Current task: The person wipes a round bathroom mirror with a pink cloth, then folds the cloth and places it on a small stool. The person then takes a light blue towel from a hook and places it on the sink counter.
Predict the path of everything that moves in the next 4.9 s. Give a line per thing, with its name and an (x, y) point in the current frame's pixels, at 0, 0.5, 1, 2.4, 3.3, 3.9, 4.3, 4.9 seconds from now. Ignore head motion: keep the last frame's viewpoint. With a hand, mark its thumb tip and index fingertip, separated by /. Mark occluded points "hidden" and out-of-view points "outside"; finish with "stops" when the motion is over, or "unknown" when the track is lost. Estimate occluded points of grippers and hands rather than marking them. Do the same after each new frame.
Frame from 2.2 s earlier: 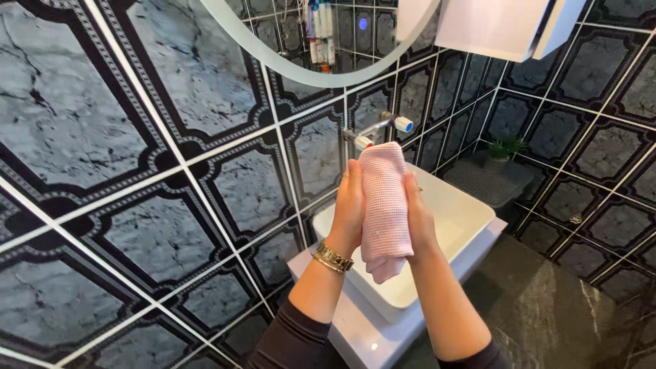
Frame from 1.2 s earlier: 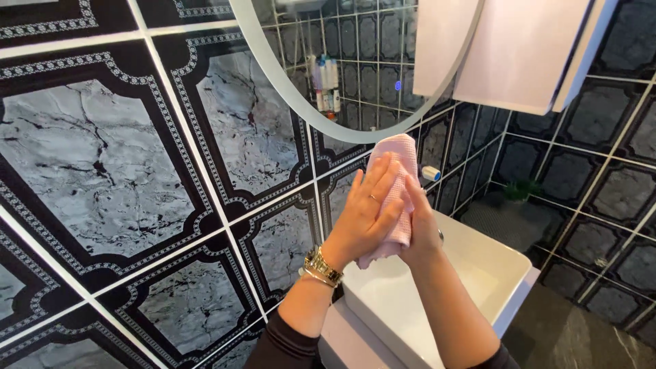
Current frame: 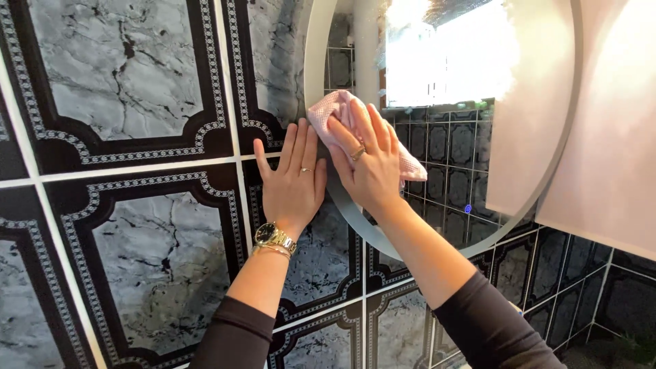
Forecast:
pink cloth: (361, 131) (460, 110) (406, 84) (364, 94) (491, 182) (382, 218) (491, 200) (419, 219)
right hand: (329, 145)/(329, 119) (464, 89)/(479, 80) (405, 71)/(415, 39) (349, 90)/(345, 63) (502, 168)/(512, 159) (366, 226)/(364, 208) (498, 194)/(508, 179) (415, 211)/(422, 195)

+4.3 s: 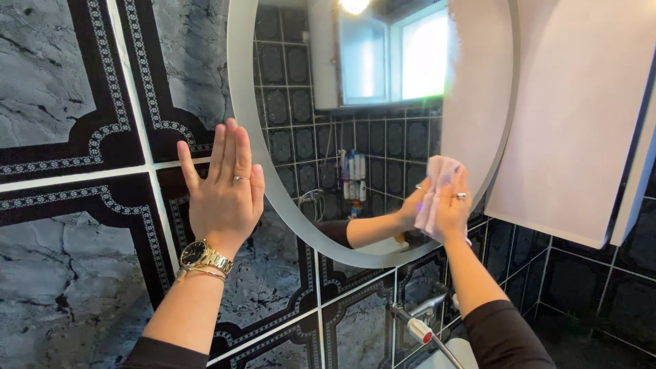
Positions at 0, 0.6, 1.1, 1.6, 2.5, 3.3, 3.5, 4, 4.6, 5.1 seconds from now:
pink cloth: (441, 197) (367, 224) (419, 230) (402, 245) (299, 6) (315, 160) (305, 101) outside outside outside
left hand: (256, 165)/(243, 129) (257, 163)/(243, 128) (258, 165)/(245, 129) (255, 165)/(241, 130) (247, 170)/(228, 135) (233, 151)/(211, 107) (241, 140)/(218, 96) (246, 147)/(230, 103) (257, 145)/(253, 103) (260, 148)/(248, 101)
right hand: (446, 190)/(456, 174) (362, 216)/(370, 197) (419, 225)/(424, 207) (399, 241)/(409, 226) outside (294, 184)/(284, 167) (289, 125)/(276, 95) outside (350, 1)/outside outside

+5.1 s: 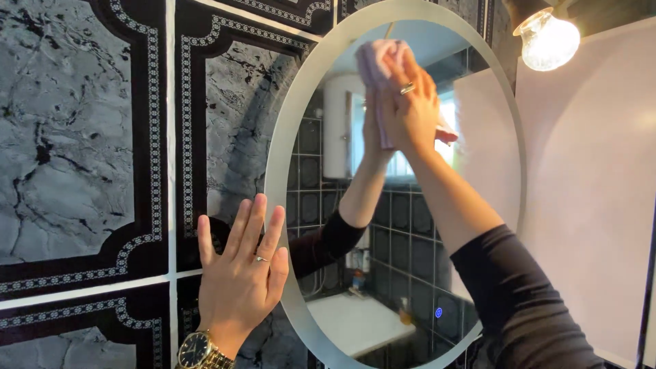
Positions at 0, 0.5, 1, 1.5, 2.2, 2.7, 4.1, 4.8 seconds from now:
pink cloth: (395, 92) (503, 198) (456, 153) (339, 172) (493, 281) (420, 232) (404, 304) (454, 333)
left hand: (282, 250)/(279, 211) (290, 250)/(284, 203) (284, 244)/(279, 201) (278, 243)/(273, 199) (283, 244)/(277, 201) (283, 237)/(276, 194) (284, 229)/(273, 190) (286, 230)/(275, 194)
right hand: (388, 93)/(387, 61) (521, 170)/(514, 175) (459, 131)/(469, 124) (321, 185)/(320, 153) (507, 260)/(512, 264) (412, 223)/(435, 203) (395, 303)/(417, 285) (452, 330)/(475, 320)

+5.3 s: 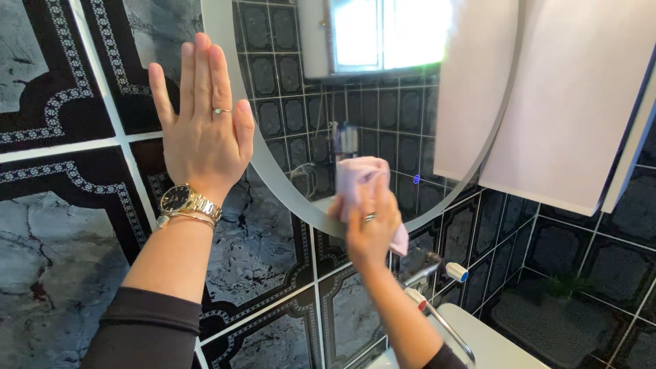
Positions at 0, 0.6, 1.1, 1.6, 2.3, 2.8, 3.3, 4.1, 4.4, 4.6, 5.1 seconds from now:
pink cloth: (367, 199) (439, 165) (406, 128) (315, 200) (394, 298) (409, 365) outside outside outside outside (439, 367)
left hand: (242, 100)/(214, 49) (243, 100)/(215, 48) (243, 104)/(215, 52) (231, 104)/(212, 50) (363, 281)/(349, 247) (372, 338)/(386, 318) (347, 322)/(380, 323) (333, 331)/(386, 330) (337, 331)/(386, 320) (334, 328)/(379, 317) (426, 368)/(404, 338)
right hand: (357, 202)/(377, 179) (442, 153)/(463, 144) (407, 116)/(428, 100) (312, 198)/(302, 169) (422, 269)/(408, 258) (401, 321)/(386, 299) (457, 333)/(451, 306) (452, 345)/(442, 325) (423, 345)/(419, 339) (430, 326)/(423, 329) (423, 313)/(429, 306)

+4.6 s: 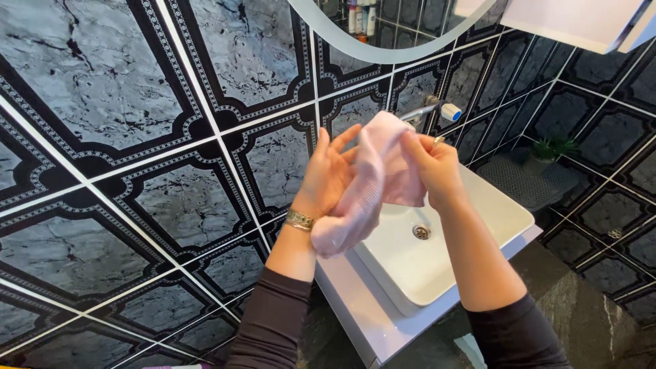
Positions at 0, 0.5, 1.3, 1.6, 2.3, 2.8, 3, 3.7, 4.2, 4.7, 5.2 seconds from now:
pink cloth: (373, 179) (405, 164) (389, 202) (382, 198) (387, 176) (392, 186) (396, 186) (398, 135) (376, 4) outside outside
left hand: (326, 127)/(364, 128) (395, 165)/(384, 151) (403, 152)/(402, 151) (385, 145)/(369, 142) (371, 136)/(379, 150) (360, 132)/(373, 153) (383, 137)/(386, 152) (400, 140)/(400, 95) outside outside outside
right hand: (405, 138)/(399, 144) (401, 123)/(408, 121) (387, 172)/(395, 185) (390, 164)/(396, 178) (398, 147)/(408, 137) (406, 153)/(386, 148) (408, 154)/(381, 152) (402, 104)/(404, 81) outside outside outside

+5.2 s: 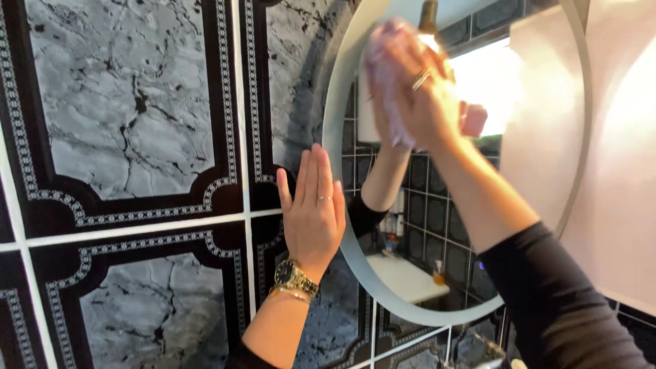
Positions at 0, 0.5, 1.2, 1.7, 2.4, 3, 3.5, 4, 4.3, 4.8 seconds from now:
pink cloth: (408, 87) (402, 118) (457, 48) (416, 97) (372, 115) (529, 113) (486, 119) (402, 155) (512, 168) (500, 215)
right hand: (397, 79)/(392, 44) (388, 116)/(390, 87) (450, 28)/outside (409, 93)/(397, 67) (346, 119)/(326, 97) (548, 83)/(548, 75) (496, 89)/(497, 68) (388, 156)/(377, 134) (521, 152)/(529, 125) (510, 195)/(518, 175)

